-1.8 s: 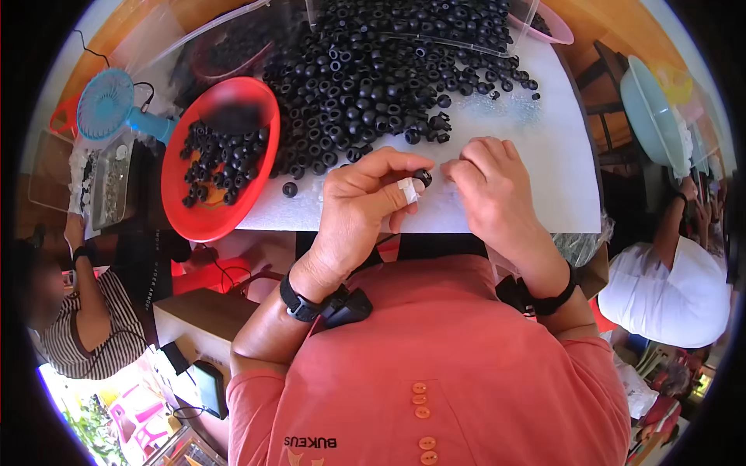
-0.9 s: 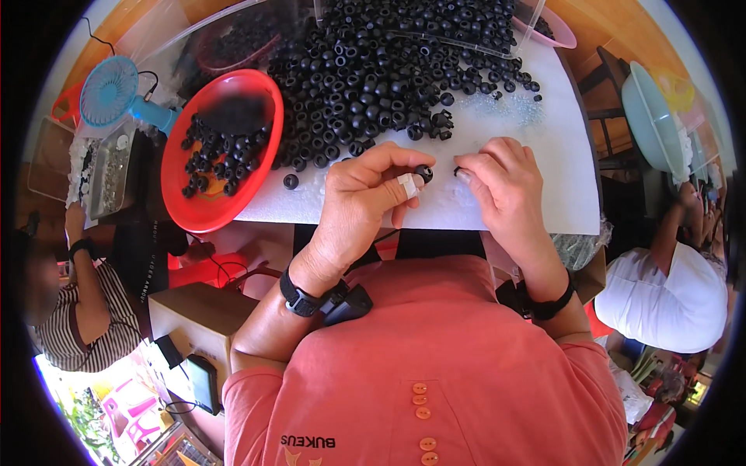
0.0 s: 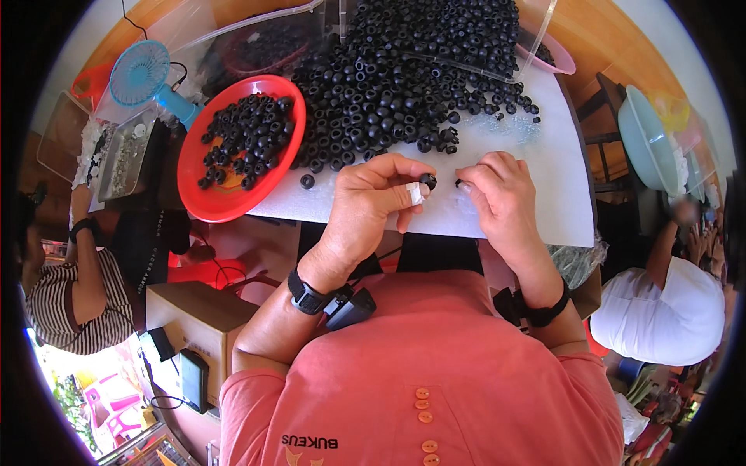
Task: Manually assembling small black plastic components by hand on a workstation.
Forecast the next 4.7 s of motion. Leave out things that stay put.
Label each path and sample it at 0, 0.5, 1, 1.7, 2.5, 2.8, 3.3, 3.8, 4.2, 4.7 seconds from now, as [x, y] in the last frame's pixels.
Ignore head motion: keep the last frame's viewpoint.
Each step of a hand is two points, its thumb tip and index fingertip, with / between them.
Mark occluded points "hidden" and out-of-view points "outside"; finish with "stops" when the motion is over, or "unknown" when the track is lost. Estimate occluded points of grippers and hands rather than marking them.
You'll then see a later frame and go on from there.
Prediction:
black hollow plastic ball: [428, 181] [428, 180] [431, 181] [428, 183] [427, 180] [428, 181] [423, 181] [435, 183] [435, 202] [432, 202]
small black plastic insert: [458, 183] [459, 184] [443, 170] [437, 176] [434, 174] [435, 175] [430, 176] [441, 175] [438, 195] hidden
left hand: [425, 186]/[428, 174] [424, 184]/[430, 171] [429, 186]/[431, 175] [426, 188]/[428, 177] [426, 183]/[426, 177] [427, 185]/[427, 177] [422, 183]/[423, 175] [429, 185]/[433, 188] [434, 197]/[431, 209] [429, 196]/[427, 210]
right hand: [472, 186]/[465, 177] [467, 187]/[465, 178] [447, 174]/[452, 167] [444, 176]/[452, 177] [438, 187]/[448, 184] [444, 188]/[451, 185] [433, 198]/[444, 192] [434, 184]/[451, 176] [424, 209]/[449, 201] [422, 210]/[442, 202]

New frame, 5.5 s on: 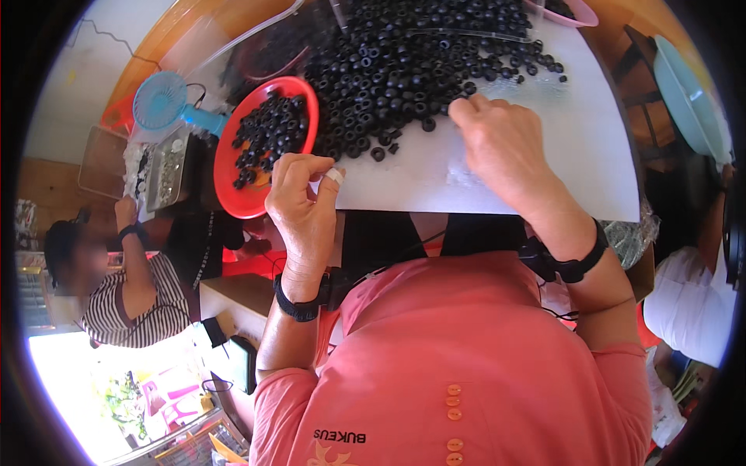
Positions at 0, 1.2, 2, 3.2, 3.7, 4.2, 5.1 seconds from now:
black hollow plastic ball: hidden [375, 160] hidden [396, 189] [378, 179] [397, 171] [435, 156]
small black plastic insert: hidden hidden [470, 161] [400, 185] [418, 164] [434, 148] [488, 147]
left hand: [340, 177]/[333, 167] [373, 165]/[370, 154] [352, 178]/[347, 178] [394, 190]/[398, 179] [367, 181]/[378, 169] unknown
right hand: [471, 131]/[465, 123] [478, 140]/[479, 131] [479, 163]/[477, 155] [408, 190]/[412, 179] [413, 152]/[408, 152] [443, 146]/[443, 144] [495, 151]/[500, 148]

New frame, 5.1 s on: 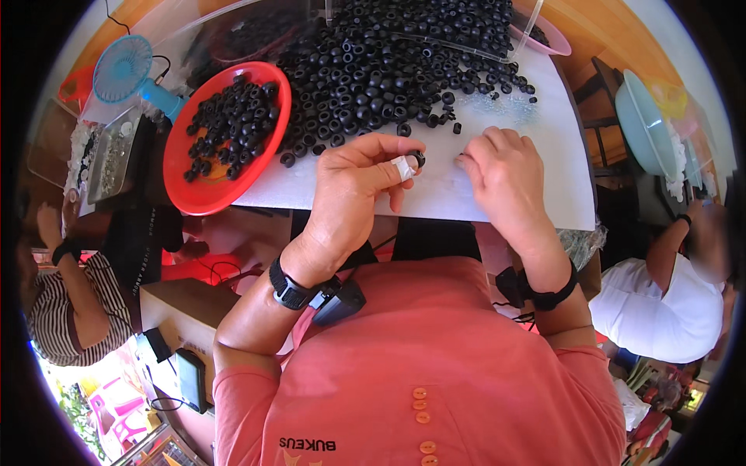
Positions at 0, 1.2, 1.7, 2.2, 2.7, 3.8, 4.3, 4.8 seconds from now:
black hollow plastic ball: [416, 158] [415, 165] [410, 170] stops
small black plastic insert: [462, 155] [425, 155] [415, 161] [424, 160] [419, 164] stops
left hand: [409, 160]/[418, 148] [409, 167]/[414, 157] [410, 169]/[412, 163] [408, 171]/[411, 162] [409, 176]/[412, 165] [413, 174]/[414, 164] [407, 174]/[408, 166] [407, 171]/[409, 165]
right hand: [468, 159]/[474, 157] [434, 160]/[438, 151] [422, 157]/[431, 160] [435, 169]/[430, 155] [437, 176]/[428, 164] [439, 173]/[432, 164] [431, 170]/[430, 165] [427, 168]/[424, 165]

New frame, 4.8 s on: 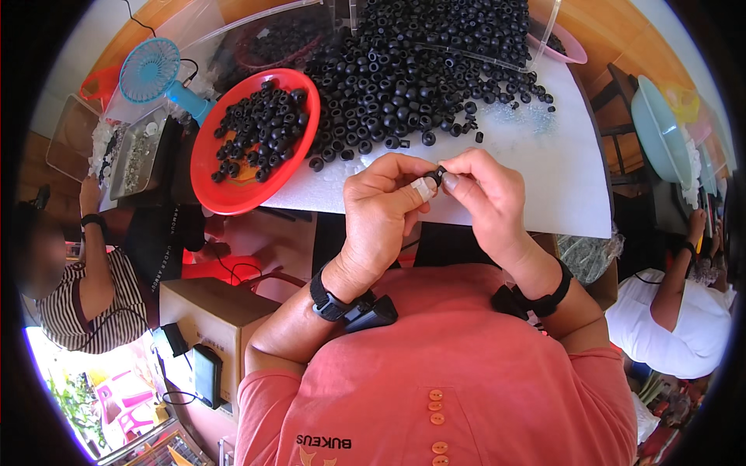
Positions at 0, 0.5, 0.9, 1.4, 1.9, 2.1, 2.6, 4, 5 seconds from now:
left hand: [431, 178]/[433, 172] [425, 177]/[427, 171] [429, 177]/[432, 171] [430, 183]/[431, 175] [431, 182]/[434, 171] [432, 180]/[436, 171] [434, 192]/[438, 190] [278, 124]/[271, 106] [442, 167]/[457, 152]
right hand: [450, 175]/[448, 172] [446, 176]/[441, 169] [447, 181]/[444, 175] [453, 190]/[448, 178] [434, 193]/[449, 185] [437, 189]/[451, 183] [436, 198]/[453, 190] [514, 166]/[525, 167] [506, 169]/[517, 166]

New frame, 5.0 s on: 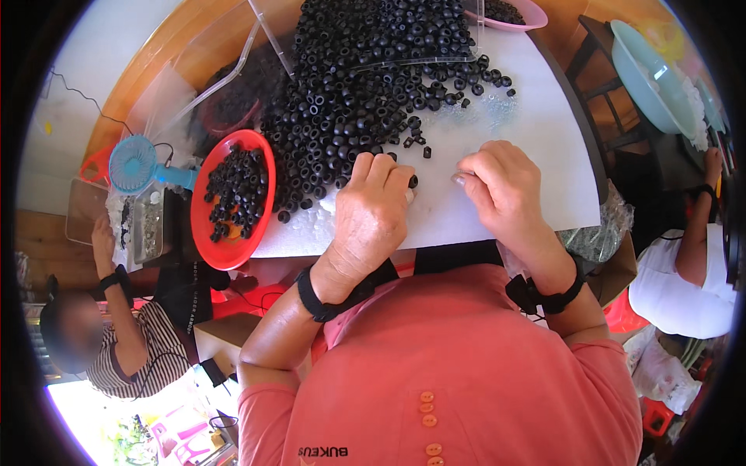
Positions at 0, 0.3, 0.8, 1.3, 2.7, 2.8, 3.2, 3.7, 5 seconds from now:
black hollow plastic ball: [413, 181] [405, 187] [418, 195] [413, 189] [372, 193] [373, 191] [375, 202] [377, 196] [364, 205]
small black plastic insert: [427, 151] [427, 151] [427, 151] [427, 151] [427, 151] [427, 151] [435, 146] hidden [430, 182]
left hand: [398, 190]/[407, 174] [396, 202]/[400, 180] [407, 203]/[415, 188] [402, 198]/[408, 186] [365, 194]/[372, 183] [366, 196]/[372, 182] [374, 208]/[377, 192] [374, 197]/[382, 186] [361, 212]/[364, 194]
right hand: [465, 176]/[473, 172] [468, 174]/[474, 171] [466, 182]/[474, 178] [467, 183]/[475, 180] [455, 137]/[455, 128] [452, 139]/[453, 132] [445, 149]/[449, 141] [446, 183]/[443, 177] [446, 175]/[440, 168]

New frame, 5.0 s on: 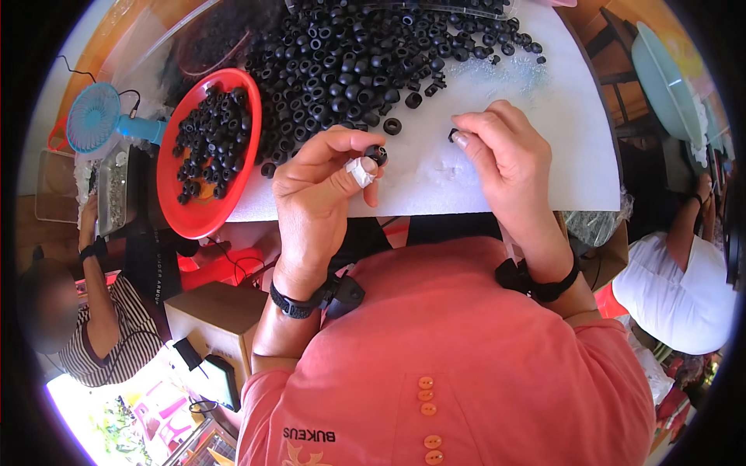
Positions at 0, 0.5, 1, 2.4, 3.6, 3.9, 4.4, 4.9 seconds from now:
black hollow plastic ball: [375, 155] [382, 150] [394, 142] [408, 148] [402, 151] [402, 154] [405, 156] [407, 160]
small black plastic insert: [453, 135] [448, 132] [441, 132] [406, 141] [403, 143] [404, 145] [412, 150] [414, 154]
left hand: [371, 164]/[375, 141] [376, 157]/[384, 135] [383, 146]/[401, 129] [398, 152]/[404, 138] [397, 153]/[401, 140] [397, 155]/[401, 144] [402, 160]/[402, 149] [403, 164]/[403, 152]
right hand: [470, 131]/[466, 121] [460, 135]/[457, 126] [452, 136]/[452, 127] [416, 137]/[416, 130] [413, 139]/[406, 129] [416, 145]/[407, 134] [424, 150]/[419, 144] [428, 155]/[423, 150]

